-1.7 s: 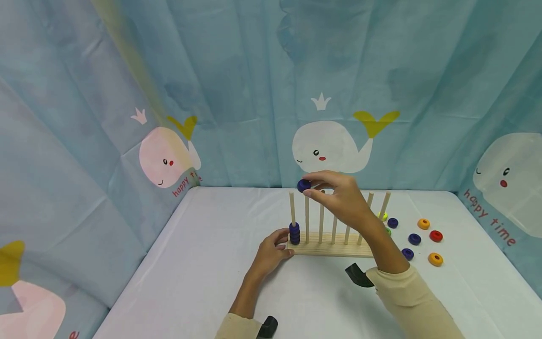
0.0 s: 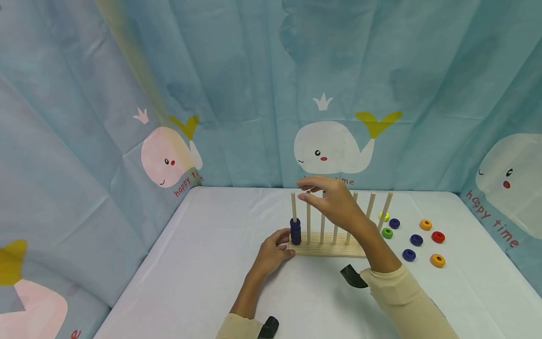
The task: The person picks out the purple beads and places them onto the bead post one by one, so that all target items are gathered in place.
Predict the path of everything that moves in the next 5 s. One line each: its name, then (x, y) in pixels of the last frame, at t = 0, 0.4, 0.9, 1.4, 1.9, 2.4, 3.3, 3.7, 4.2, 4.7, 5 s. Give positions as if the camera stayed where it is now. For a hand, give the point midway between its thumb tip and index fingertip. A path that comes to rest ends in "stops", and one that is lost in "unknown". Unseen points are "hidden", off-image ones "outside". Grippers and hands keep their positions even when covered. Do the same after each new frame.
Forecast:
right hand: (294, 191) (309, 188) (338, 188) (365, 189) (388, 189) (401, 191) (416, 201) (414, 211) (413, 225) (413, 233) (414, 235)

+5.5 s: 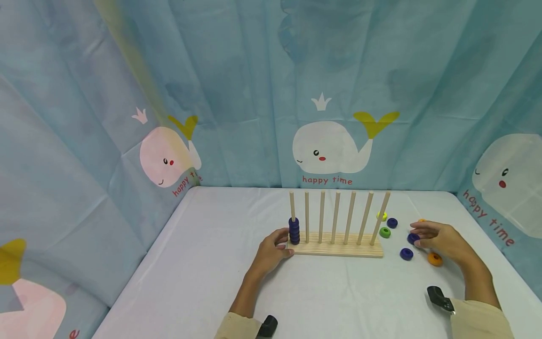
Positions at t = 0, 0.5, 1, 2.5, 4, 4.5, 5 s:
purple bead: (413, 238) (415, 228) (417, 210) (386, 176) (324, 181) (312, 185) (300, 187)
right hand: (412, 237) (414, 227) (417, 209) (386, 177) (321, 182) (309, 186) (296, 188)

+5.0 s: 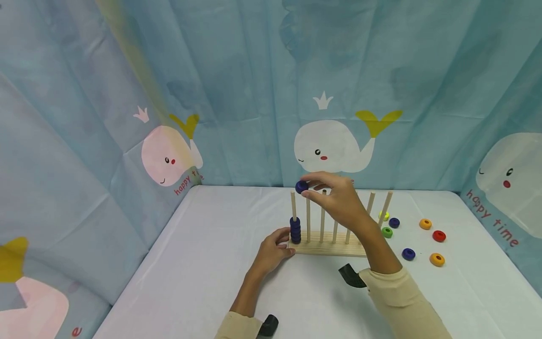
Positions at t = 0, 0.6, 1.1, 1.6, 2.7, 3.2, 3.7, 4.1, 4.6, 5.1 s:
purple bead: (302, 186) (294, 188) (294, 216) stops
right hand: (297, 188) (289, 190) (290, 191) (301, 188) (352, 185) (372, 187) (394, 184) (396, 189) (397, 198) (392, 209)

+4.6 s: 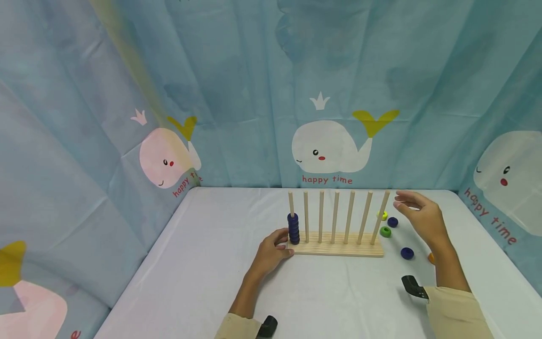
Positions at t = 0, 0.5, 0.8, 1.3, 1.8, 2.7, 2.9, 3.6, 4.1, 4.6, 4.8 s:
purple bead: (392, 222) (392, 222) (392, 222) (392, 222) (392, 224) (394, 214) (395, 209) (397, 193) (396, 186) (390, 179) (383, 176)
right hand: (395, 197) (391, 209) (389, 213) (389, 219) (389, 224) (392, 211) (393, 206) (397, 193) (396, 188) (390, 181) (383, 179)

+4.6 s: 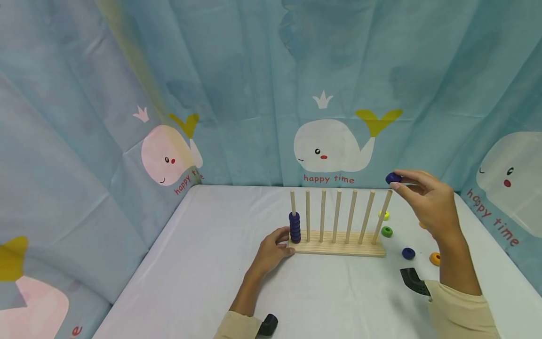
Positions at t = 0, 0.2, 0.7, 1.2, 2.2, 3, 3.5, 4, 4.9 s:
purple bead: (393, 178) (386, 176) (369, 172) (344, 175) (317, 183) (299, 186) (294, 188) (294, 211) (294, 211)
right hand: (392, 181) (386, 178) (366, 175) (341, 177) (312, 184) (295, 187) (290, 189) (289, 189) (321, 186)

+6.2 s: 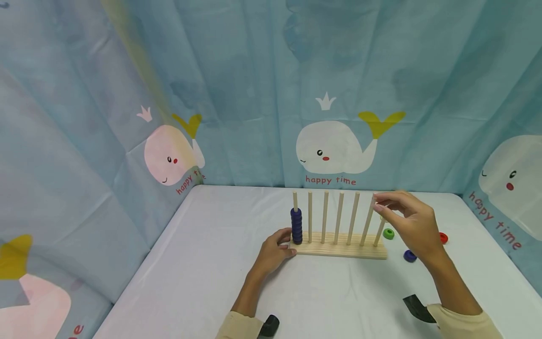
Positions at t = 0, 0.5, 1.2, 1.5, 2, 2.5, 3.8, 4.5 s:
purple bead: (410, 256) (410, 256) (410, 256) (410, 256) (410, 256) (410, 256) (413, 245) (412, 230)
right hand: (374, 206) (390, 215) (403, 225) (406, 231) (408, 241) (407, 250) (409, 247) (409, 231)

